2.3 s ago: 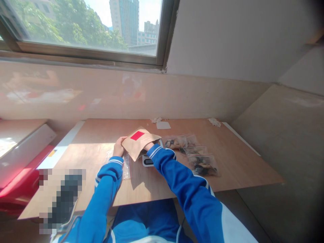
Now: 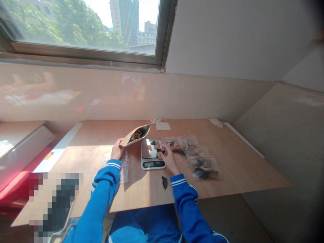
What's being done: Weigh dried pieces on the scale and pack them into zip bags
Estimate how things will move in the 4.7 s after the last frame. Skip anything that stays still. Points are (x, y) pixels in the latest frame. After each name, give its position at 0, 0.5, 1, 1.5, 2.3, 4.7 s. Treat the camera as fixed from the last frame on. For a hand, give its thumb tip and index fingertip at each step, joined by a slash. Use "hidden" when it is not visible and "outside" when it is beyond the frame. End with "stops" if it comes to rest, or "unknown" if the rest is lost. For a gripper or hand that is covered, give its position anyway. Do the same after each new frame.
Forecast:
dark dried piece: (165, 182) (165, 182) (165, 182) (165, 181) (159, 150) hidden
right hand: (161, 152)/(159, 144) (158, 150)/(157, 148) (162, 165)/(160, 164) (166, 185)/(159, 181) (159, 151)/(156, 147) (141, 145)/(139, 148)

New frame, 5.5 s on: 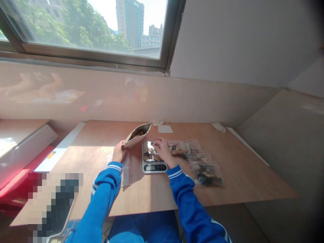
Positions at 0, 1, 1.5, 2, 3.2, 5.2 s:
brown paper pouch with red label: (137, 136) (138, 141) (142, 146) (140, 146) (137, 134) (140, 145)

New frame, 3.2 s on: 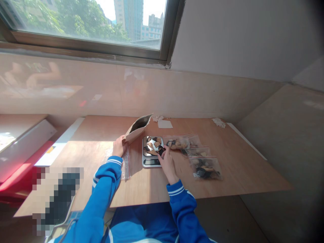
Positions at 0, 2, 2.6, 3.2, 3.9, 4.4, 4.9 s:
brown paper pouch with red label: (137, 129) (140, 140) (133, 125) stops
right hand: (159, 154)/(162, 147) (144, 146)/(141, 142) (171, 152)/(170, 150) (164, 157)/(166, 153) (156, 142)/(156, 140) (149, 137)/(148, 138) (177, 159)/(173, 159)

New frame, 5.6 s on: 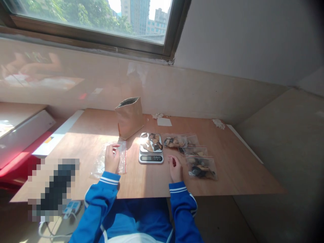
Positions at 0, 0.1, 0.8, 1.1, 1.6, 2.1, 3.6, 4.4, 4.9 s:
clear zip bag with red seal: (109, 159) (109, 159) (109, 159) (109, 159) (109, 159) (109, 159) (113, 158) (135, 147) (134, 142)
small dark curled dried piece: hidden hidden (144, 133) (145, 129) (173, 159) (171, 160) stops
left hand: (116, 150)/(118, 147) (118, 153)/(119, 151) (121, 156)/(124, 155) (121, 156)/(123, 155) (121, 156)/(123, 155) (121, 156)/(123, 155) (120, 158)/(118, 162) (125, 147)/(125, 155) (134, 141)/(135, 147)
right hand: (170, 157)/(168, 157) (171, 157)/(168, 157) (143, 135)/(140, 135) (147, 129)/(144, 129) (171, 156)/(169, 155) (173, 157)/(169, 156) (174, 157)/(170, 155) (152, 149)/(148, 153) (154, 146)/(159, 139)

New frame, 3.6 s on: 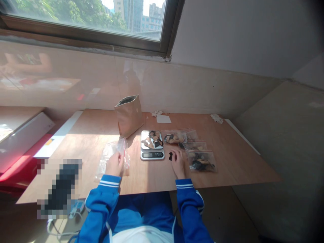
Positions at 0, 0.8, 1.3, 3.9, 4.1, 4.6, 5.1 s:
clear zip bag with red seal: (116, 155) (139, 143) (136, 140) (136, 142) (136, 142) (135, 142) (132, 143)
bunch of tan and dark dried pieces: (152, 140) (152, 140) (152, 140) (151, 135) (151, 135) (137, 138) (133, 143)
left hand: (122, 156)/(120, 160) (127, 145)/(127, 152) (136, 138)/(137, 144) (130, 143)/(131, 149) (130, 143)/(131, 149) (131, 145)/(133, 145) (129, 144)/(130, 149)
right hand: (175, 153)/(171, 151) (153, 145)/(150, 150) (155, 143)/(159, 136) (148, 142)/(145, 143) (150, 137)/(147, 135) (135, 141)/(134, 142) (148, 137)/(149, 129)

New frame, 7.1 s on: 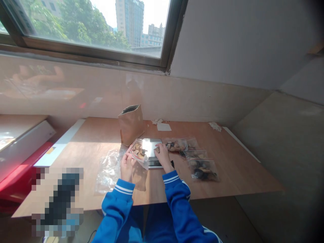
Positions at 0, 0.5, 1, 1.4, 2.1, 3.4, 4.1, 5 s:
clear zip bag with red seal: (138, 153) (139, 155) (140, 153) (140, 152) (134, 153) (158, 157) (152, 161) (155, 163)
bunch of tan and dark dried pieces: (138, 151) (139, 153) (139, 152) (139, 154) (132, 153) (158, 162) (152, 163) (155, 165)
left hand: (132, 153)/(131, 159) (131, 154)/(132, 159) (133, 155)/(134, 160) (130, 153)/(127, 149) (140, 160)/(137, 155) (155, 161)/(157, 152) (137, 153)/(139, 153) (139, 155)/(138, 156)
right hand: (157, 150)/(155, 146) (144, 144)/(145, 140) (141, 164)/(146, 151) (150, 155)/(150, 155) (151, 160)/(149, 162) (167, 156)/(157, 152) (169, 154)/(163, 155) (171, 157)/(167, 158)

